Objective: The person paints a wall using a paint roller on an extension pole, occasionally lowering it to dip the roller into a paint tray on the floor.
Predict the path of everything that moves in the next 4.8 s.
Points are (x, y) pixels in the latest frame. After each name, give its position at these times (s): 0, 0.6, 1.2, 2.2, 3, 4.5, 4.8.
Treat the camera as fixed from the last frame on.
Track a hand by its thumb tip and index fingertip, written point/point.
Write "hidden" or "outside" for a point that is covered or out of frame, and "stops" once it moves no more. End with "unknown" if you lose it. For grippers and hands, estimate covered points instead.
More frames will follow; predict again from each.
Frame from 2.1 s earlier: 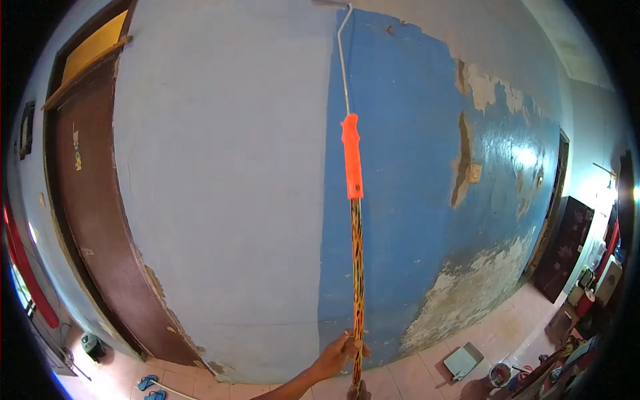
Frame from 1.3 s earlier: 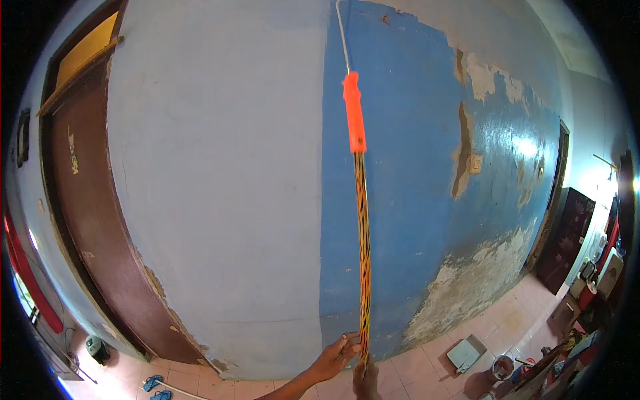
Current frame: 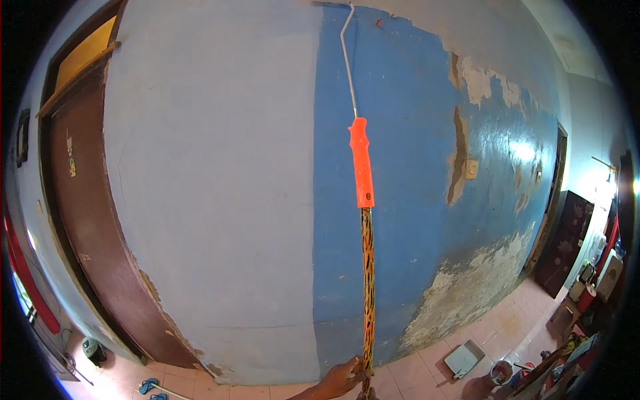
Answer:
paint roller with orange handle on yellow-black extension pole: (368, 250) (379, 147) (384, 232) (377, 205) (397, 63) (362, 120) (354, 165)
left hand: (368, 374)/(369, 359) (351, 346)/(352, 336) (384, 354)/(383, 335) (382, 332)/(376, 317) (390, 254)/(390, 240) (381, 325)/(381, 308) (374, 353)/(374, 339)
right hand: (361, 393)/(359, 391) (382, 326)/(376, 331) (373, 380)/(381, 371) (373, 370)/(383, 357) (424, 321)/(431, 295) (375, 375)/(386, 356) (365, 391)/(374, 376)

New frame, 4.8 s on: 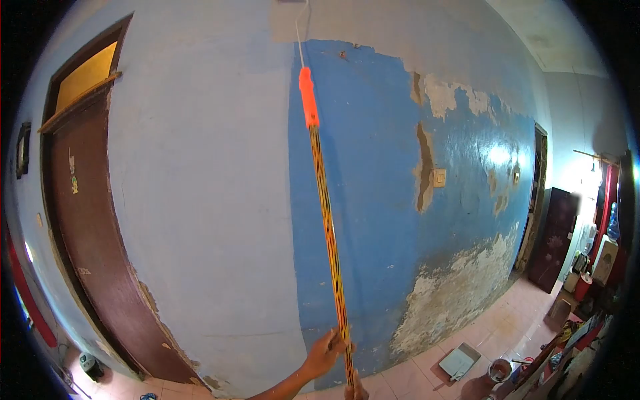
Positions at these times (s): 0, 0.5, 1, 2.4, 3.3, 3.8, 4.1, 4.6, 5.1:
paint roller with orange handle on yellow-black extension pole: (322, 182) (319, 104) (320, 67) outside outside outside outside (245, 34) (319, 92)
left hand: (347, 342)/(347, 330) (352, 294)/(343, 270) (358, 217)/(343, 199) (216, 316)/(224, 313) (209, 331)/(217, 331) (224, 338)/(230, 337) (224, 344)/(229, 343) (245, 351)/(252, 349) (258, 367)/(262, 366)
right hand: (348, 385)/(356, 370) (352, 372)/(364, 351) (366, 389)/(373, 369) (320, 114)/(338, 82) (310, 75)/(322, 53) (312, 45)/(326, 28) (296, 20)/(309, 4) (294, 259)/(308, 229) (325, 366)/(334, 351)

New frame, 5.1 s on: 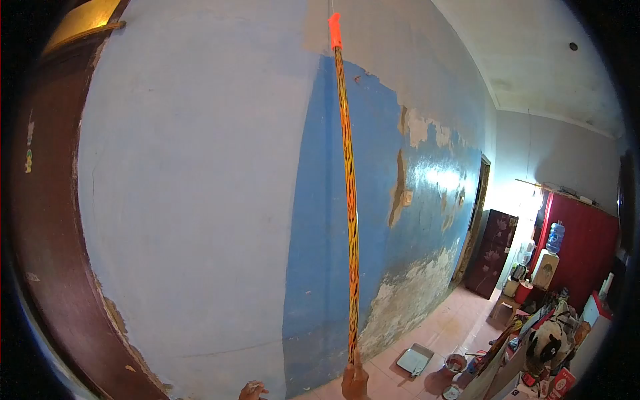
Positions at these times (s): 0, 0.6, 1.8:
paint roller with orange handle on yellow-black extension pole: (345, 112) (358, 28) outside
right hand: (348, 366)/(354, 351) (388, 230)/(394, 202) (401, 132)/(405, 109)

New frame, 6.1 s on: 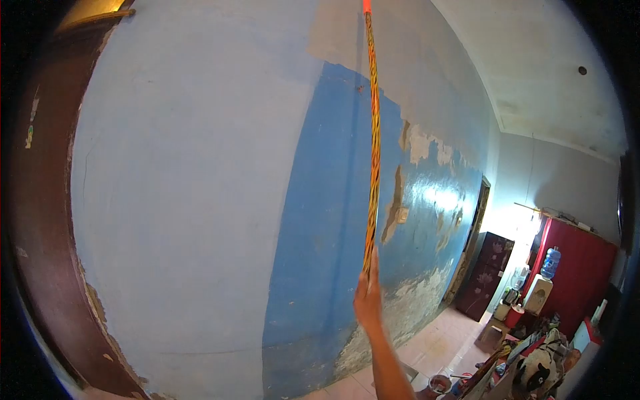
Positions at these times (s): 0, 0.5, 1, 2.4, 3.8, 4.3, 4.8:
paint roller with orange handle on yellow-black extension pole: hidden (344, 146) (324, 226) (399, 109) (422, 39) (383, 104) (357, 206)

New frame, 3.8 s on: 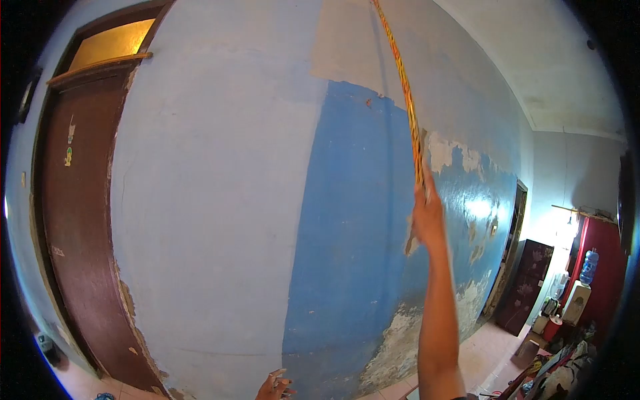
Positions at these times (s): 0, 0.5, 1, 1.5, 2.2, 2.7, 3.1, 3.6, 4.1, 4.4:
paint roller with orange handle on yellow-black extension pole: (391, 42) (378, 114) (371, 217) (402, 364) outside outside outside outside stops
left hand: (281, 379)/(282, 369) (352, 342)/(345, 331) outside outside (244, 353)/(295, 341) (350, 323)/(367, 312) (367, 329)/(369, 309) (321, 322)/(327, 306) (339, 335)/(340, 325) (342, 338)/(343, 332)
right hand: (420, 186)/(427, 162) (350, 364)/(361, 351) (342, 364)/(336, 351) (371, 380)/(364, 385) outside outside stops

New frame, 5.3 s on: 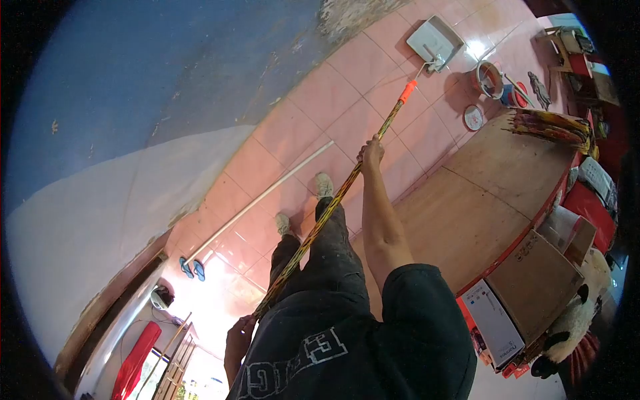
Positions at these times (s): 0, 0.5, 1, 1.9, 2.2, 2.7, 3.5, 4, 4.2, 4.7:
paint roller with orange handle on yellow-black extension pole: (380, 135) (374, 129) (376, 118) (373, 120) (373, 117) (375, 113) (371, 113) (361, 146) (362, 156) (361, 241)
left hand: (251, 322)/(252, 321) (256, 321)/(258, 324) (269, 286)/(261, 289) (267, 284)/(260, 288) (264, 284)/(257, 286) (269, 274)/(261, 277) (258, 269)/(252, 267) (108, 323)/(108, 209) (96, 384)/(73, 308) unknown
right hand: (377, 133)/(368, 142) (373, 130)/(363, 135) (365, 133)/(359, 133) (359, 139)/(354, 139) (361, 137)/(354, 137) (368, 126)/(359, 127) (368, 121)/(358, 123) (351, 158)/(342, 158) (348, 170)/(338, 169) (300, 266)/(294, 255)

